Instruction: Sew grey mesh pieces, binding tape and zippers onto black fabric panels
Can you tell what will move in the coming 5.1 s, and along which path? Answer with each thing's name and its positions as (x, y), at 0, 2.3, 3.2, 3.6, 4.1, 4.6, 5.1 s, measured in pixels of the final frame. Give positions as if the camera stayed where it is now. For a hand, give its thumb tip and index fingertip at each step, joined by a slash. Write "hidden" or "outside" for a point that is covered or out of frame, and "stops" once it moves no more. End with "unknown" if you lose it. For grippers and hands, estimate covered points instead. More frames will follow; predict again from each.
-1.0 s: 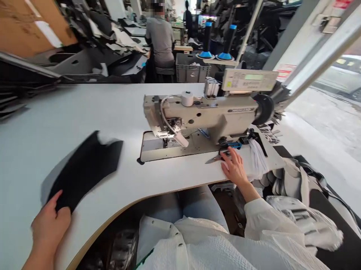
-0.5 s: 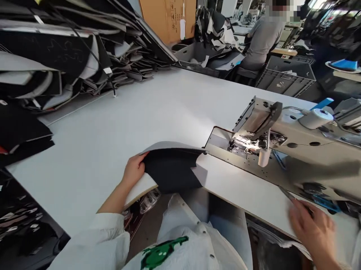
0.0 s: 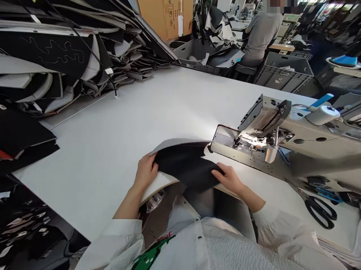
black fabric panel: (186, 165) (194, 154) (212, 162) (216, 161) (219, 160) (219, 159) (217, 158)
grey mesh piece: hidden outside (224, 149) (219, 147) (206, 151) (207, 148) (211, 143)
left hand: (154, 163)/(158, 152) (23, 249)/(39, 247) (214, 142)/(215, 137) (226, 158)/(216, 157) (209, 149)/(220, 140) (213, 147)/(218, 141) (212, 147)/(217, 144)
right hand: (213, 169)/(211, 167) (205, 166)/(200, 154) (219, 170)/(215, 159) (222, 170)/(217, 160) (227, 176)/(223, 164) (307, 202)/(304, 193) (235, 169)/(228, 160)

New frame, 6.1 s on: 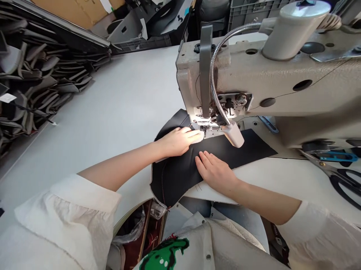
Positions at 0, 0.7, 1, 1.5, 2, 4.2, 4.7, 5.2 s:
black fabric panel: (203, 156) (203, 159) (202, 156) (202, 155) (201, 155) (199, 145) (197, 146) (196, 146)
left hand: (184, 143)/(201, 137) (186, 143)/(201, 138) (185, 141)/(203, 135) (188, 140)/(203, 134) (187, 142)/(202, 136) (196, 141)/(206, 139) unknown
right hand: (204, 166)/(197, 159) (214, 165)/(201, 157) (214, 163)/(201, 155) (214, 166)/(204, 156) (209, 172)/(201, 161) unknown

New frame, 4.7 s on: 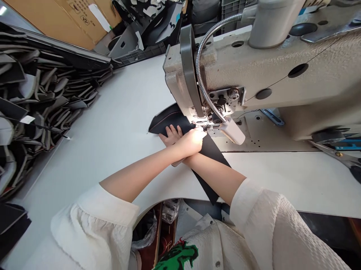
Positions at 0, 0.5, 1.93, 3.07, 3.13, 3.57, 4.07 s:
black fabric panel: (199, 146) (197, 148) (178, 123) hidden hidden (168, 100) (151, 109)
grey mesh piece: (188, 142) (188, 138) (193, 141) hidden hidden (190, 121) (178, 119)

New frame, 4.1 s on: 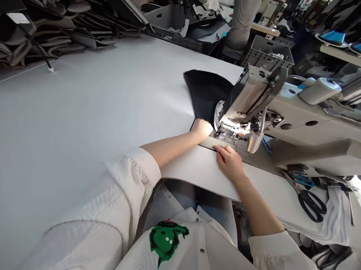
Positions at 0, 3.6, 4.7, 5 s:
black fabric panel: (206, 96) (170, 153) (208, 180) (215, 183)
grey mesh piece: (218, 114) (201, 121) (258, 169) (264, 174)
grey mesh piece: hidden (237, 193) (189, 133) (197, 136)
left hand: (208, 131)/(208, 131) (221, 204)/(225, 179) (198, 153)/(205, 137) (200, 148)/(209, 140)

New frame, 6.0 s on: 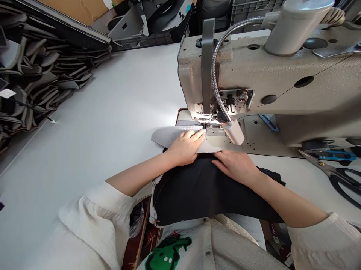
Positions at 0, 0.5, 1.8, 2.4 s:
black fabric panel: (209, 189) (207, 190) (205, 171) (200, 162)
grey mesh piece: (269, 176) (269, 178) (245, 181) (233, 170)
grey mesh piece: (184, 138) (183, 139) (184, 119) (180, 105)
left hand: (194, 151)/(204, 136) (190, 153)/(202, 142) (196, 138)/(204, 138) (200, 132)/(205, 135)
right hand: (214, 161)/(217, 159) (214, 162)/(218, 162) (214, 153)/(206, 151) (217, 146)/(205, 142)

